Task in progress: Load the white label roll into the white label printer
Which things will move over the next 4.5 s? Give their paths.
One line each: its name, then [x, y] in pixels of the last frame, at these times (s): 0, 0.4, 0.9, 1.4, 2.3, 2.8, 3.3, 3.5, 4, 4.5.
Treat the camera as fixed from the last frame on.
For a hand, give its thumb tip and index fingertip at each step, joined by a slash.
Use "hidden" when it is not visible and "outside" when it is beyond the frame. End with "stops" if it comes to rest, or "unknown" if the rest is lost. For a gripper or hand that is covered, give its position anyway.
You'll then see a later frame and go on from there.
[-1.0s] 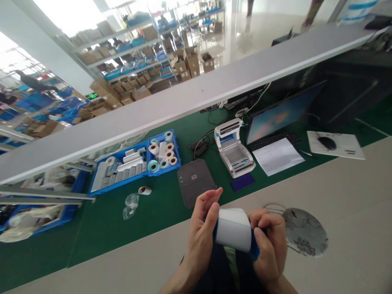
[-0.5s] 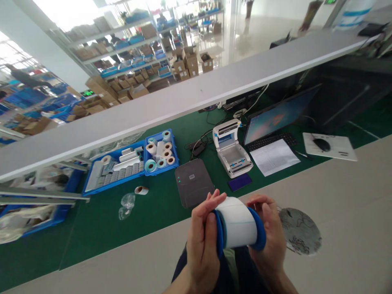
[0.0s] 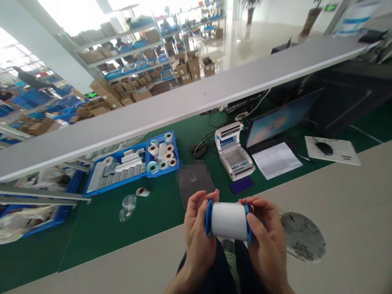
white label roll on blue spindle: [229, 220] [231, 213] [220, 211] [213, 218] [225, 206] [218, 214] [255, 232] [270, 237] [261, 186] [255, 160]
left hand: [206, 197]/[202, 195] [201, 194]/[202, 193] [194, 202]/[196, 201] [186, 208]/[192, 206] [207, 215]/[203, 205] [208, 234]/[198, 216] [237, 263]/[230, 204] [259, 226]/[251, 191] [257, 196]/[255, 172] [253, 157]/[248, 155]
right hand: [248, 213]/[253, 205] [230, 217]/[249, 198] [216, 214]/[227, 193] [212, 218]/[222, 198] [229, 203]/[230, 190] [217, 226]/[225, 197] [254, 233]/[256, 187] [269, 250]/[255, 182] [262, 177]/[237, 165] [253, 145]/[245, 156]

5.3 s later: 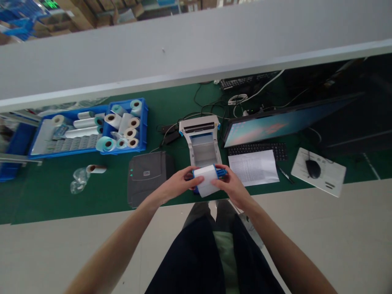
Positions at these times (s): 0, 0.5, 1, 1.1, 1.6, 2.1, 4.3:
white label roll on blue spindle: [206, 177] [201, 164] [199, 162] [200, 162] [201, 151] [206, 151] [206, 151]
left hand: [206, 177]/[202, 172] [201, 172]/[200, 158] [199, 169]/[201, 161] [200, 170]/[202, 161] [200, 157]/[200, 147] [204, 155]/[204, 145] [202, 156]/[204, 147]
right hand: [209, 181]/[213, 168] [198, 167]/[206, 162] [197, 172]/[207, 161] [198, 171]/[208, 162] [207, 168]/[209, 168] [209, 168]/[212, 169] [210, 168]/[215, 168]

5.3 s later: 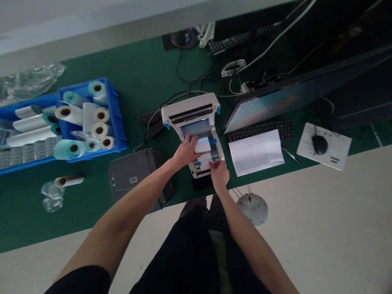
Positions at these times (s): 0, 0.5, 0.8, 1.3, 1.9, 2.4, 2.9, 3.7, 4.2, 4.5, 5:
left hand: [199, 154]/[198, 139] [200, 153]/[199, 140] [198, 151]/[195, 136] [203, 165]/[207, 158] [205, 168]/[210, 161] [198, 168]/[198, 164] [200, 165]/[199, 164] stops

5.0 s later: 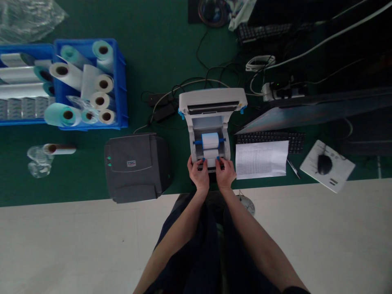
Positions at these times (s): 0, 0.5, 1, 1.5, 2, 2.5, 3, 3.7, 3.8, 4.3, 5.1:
left hand: [204, 160]/[203, 161] [204, 160]/[204, 161] [204, 160]/[203, 161] [203, 160]/[203, 161] [203, 160]/[204, 161] [202, 161]/[203, 161] [200, 163]/[203, 161] [200, 163]/[203, 161] [199, 163]/[203, 161] [196, 161]/[200, 159] [198, 143]/[201, 141]
right hand: [216, 159]/[220, 159] [216, 159]/[220, 159] [216, 159]/[220, 159] [216, 159]/[220, 159] [216, 159]/[219, 160] [218, 159]/[221, 159] [222, 158]/[222, 159] [222, 159]/[222, 159] [222, 159]/[222, 159] [224, 156]/[222, 157] [224, 142]/[218, 137]

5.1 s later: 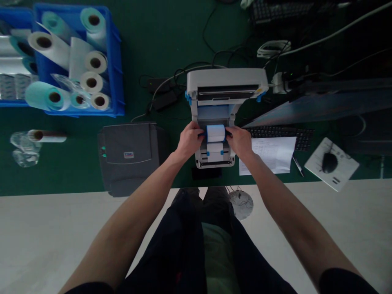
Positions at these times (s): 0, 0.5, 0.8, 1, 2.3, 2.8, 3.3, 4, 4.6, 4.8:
left hand: [201, 136]/[205, 133] [201, 136]/[205, 135] [201, 135]/[205, 132] [198, 142]/[202, 136] [209, 162]/[209, 159] [214, 162]/[216, 156] [213, 162]/[210, 155] [209, 158]/[205, 156] stops
right hand: [229, 135]/[223, 129] [229, 137]/[222, 130] [229, 136]/[222, 128] [232, 143]/[227, 136] [223, 155]/[221, 158] [222, 152]/[220, 155] [224, 152]/[221, 156] [222, 156]/[221, 159] [217, 160]/[219, 162] [217, 165]/[217, 162]

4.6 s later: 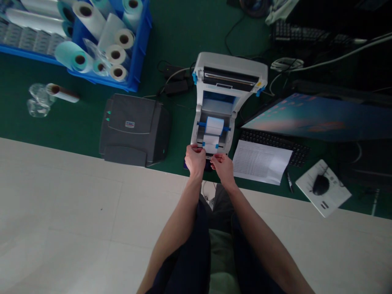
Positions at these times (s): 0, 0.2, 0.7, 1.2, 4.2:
white label printer with hinged lid: [219, 105] [219, 105] [219, 105] [219, 105] [216, 118]
left hand: [201, 151]/[198, 146] [201, 151]/[198, 146] [200, 151]/[195, 145] [199, 157]/[194, 152] [184, 124]/[188, 121]
right hand: [210, 154]/[211, 156] [209, 157]/[209, 155] [208, 155]/[206, 152] [209, 165]/[206, 160] [222, 163]/[240, 136]

